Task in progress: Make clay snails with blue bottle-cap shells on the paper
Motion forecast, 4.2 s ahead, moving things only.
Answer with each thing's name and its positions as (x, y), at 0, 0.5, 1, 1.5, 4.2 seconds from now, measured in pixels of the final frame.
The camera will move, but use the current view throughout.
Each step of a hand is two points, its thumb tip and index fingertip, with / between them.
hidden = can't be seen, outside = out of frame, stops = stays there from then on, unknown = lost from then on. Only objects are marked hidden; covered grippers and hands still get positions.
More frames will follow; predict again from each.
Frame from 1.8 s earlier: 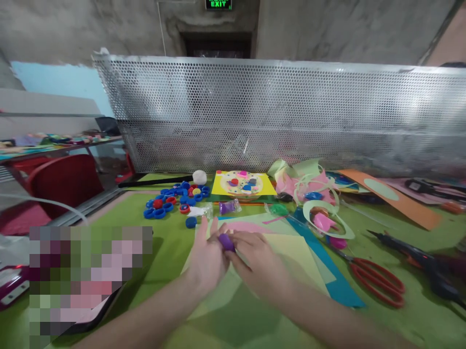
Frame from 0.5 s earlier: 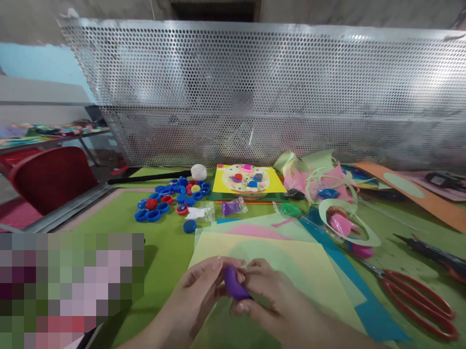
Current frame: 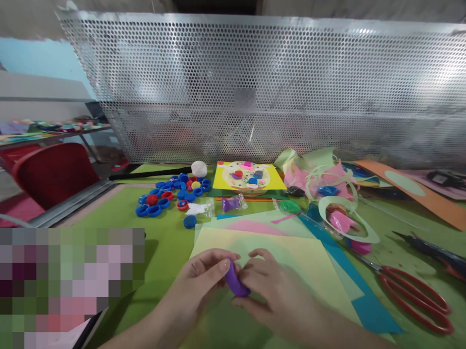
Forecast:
purple clay roll: (235, 281) (238, 276) (236, 286) (218, 256) (171, 272)
dark blue glue gun: (443, 256) (443, 256) (443, 256) (443, 256) (427, 196)
left hand: (236, 262)/(236, 261) (237, 266)/(235, 262) (239, 269)/(238, 254) (217, 234)/(222, 234) (194, 219)/(193, 209)
right hand: (232, 298)/(236, 298) (239, 284)/(236, 285) (229, 302)/(238, 289) (226, 311)/(229, 271) (397, 214)/(398, 212)

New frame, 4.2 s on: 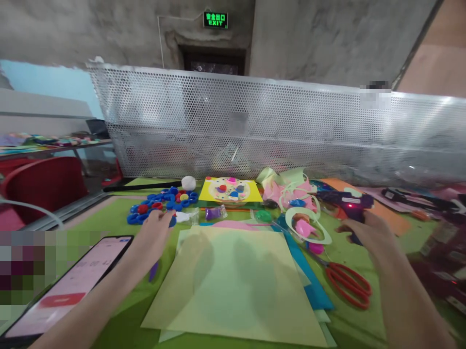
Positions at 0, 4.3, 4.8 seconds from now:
blue bottle cap: (173, 221) (196, 236) (195, 232)
dark blue glue gun: (349, 205) hidden (314, 195)
left hand: (179, 225)/(179, 217) (194, 242)/(185, 236) unknown

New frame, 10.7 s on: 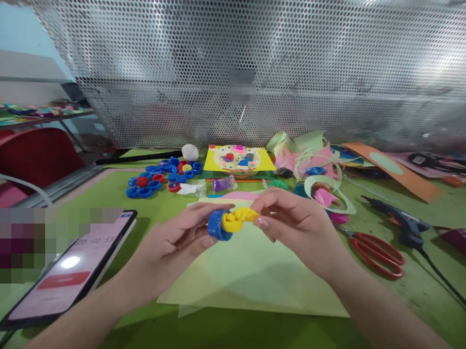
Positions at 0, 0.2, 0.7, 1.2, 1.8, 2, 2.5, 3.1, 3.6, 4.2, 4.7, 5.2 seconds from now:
purple clay roll: (164, 244) (164, 244) (164, 244) (164, 244) (164, 244) (164, 244) (164, 244) (164, 244) (164, 244) (190, 244) (180, 267) (179, 273)
blue bottle cap: (219, 225) (222, 225) (190, 187) (141, 166) (159, 172) (167, 173) (180, 189) (213, 214) (223, 208) (213, 227) (203, 251) (201, 260)
yellow clay lump: (238, 219) (236, 213) (254, 186) (173, 217) (173, 208) stops
left hand: (220, 231)/(235, 204) (223, 233)/(235, 206) (189, 195)/(194, 179) (145, 166)/(151, 165) (164, 176)/(166, 168) (161, 178)/(163, 168) (185, 193)/(184, 183) (203, 225)/(216, 207) (144, 246)/(173, 224) (186, 234)/(190, 242) (184, 236)/(171, 267) (180, 243)/(176, 271)
right hand: (251, 216)/(254, 214) (238, 230)/(242, 210) (260, 191)/(264, 186) (184, 215)/(176, 220) (179, 211)/(172, 196) (186, 192)/(176, 176) (195, 210)/(195, 180) (222, 214)/(218, 207) (229, 212)/(228, 207) (218, 229)/(216, 222) (207, 247)/(203, 240) (205, 255)/(200, 247)

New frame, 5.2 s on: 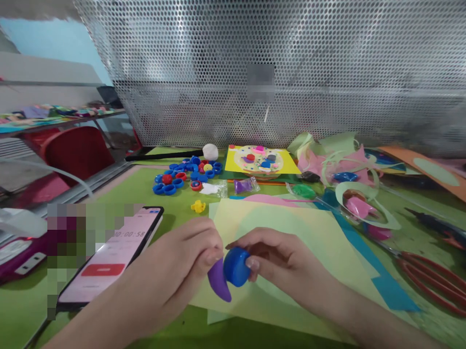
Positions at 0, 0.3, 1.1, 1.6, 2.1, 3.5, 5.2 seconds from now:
purple clay roll: (217, 279) (216, 281) (216, 270) (217, 267) (218, 265) (215, 265) (220, 269)
blue bottle cap: (237, 267) (236, 268) (236, 261) (236, 257) (238, 256) (233, 269) (232, 269)
left hand: (217, 246)/(212, 276) (216, 245)/(211, 275) (213, 230)/(206, 267) (215, 230)/(209, 266) (211, 266)/(218, 223) (206, 257)/(231, 219) (205, 314)/(240, 206)
right hand: (241, 262)/(235, 252) (238, 260)/(233, 258) (240, 256)/(238, 255) (240, 253)/(240, 252) (246, 256)/(240, 256) (246, 290)/(241, 258) (244, 294)/(245, 270)

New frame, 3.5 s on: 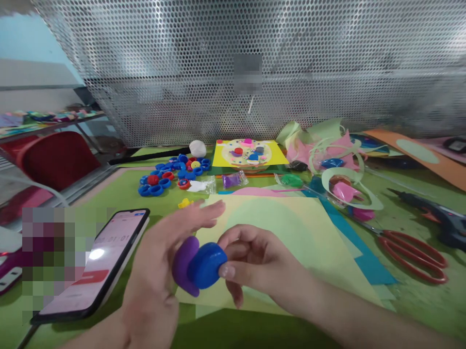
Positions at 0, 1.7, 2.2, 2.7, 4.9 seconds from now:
purple clay roll: (183, 265) (184, 267) (190, 258) (194, 251) (196, 245)
blue bottle cap: (208, 266) (206, 266) (212, 257) (214, 250) (215, 243)
left hand: (172, 258)/(208, 216) (160, 317)/(213, 202) (203, 243)/(218, 222) (193, 219)/(208, 226) (176, 248)/(200, 220)
right hand: (216, 286)/(220, 254) (213, 290)/(224, 265) (216, 274)/(225, 253) (219, 267)/(228, 248) (219, 251)/(229, 242)

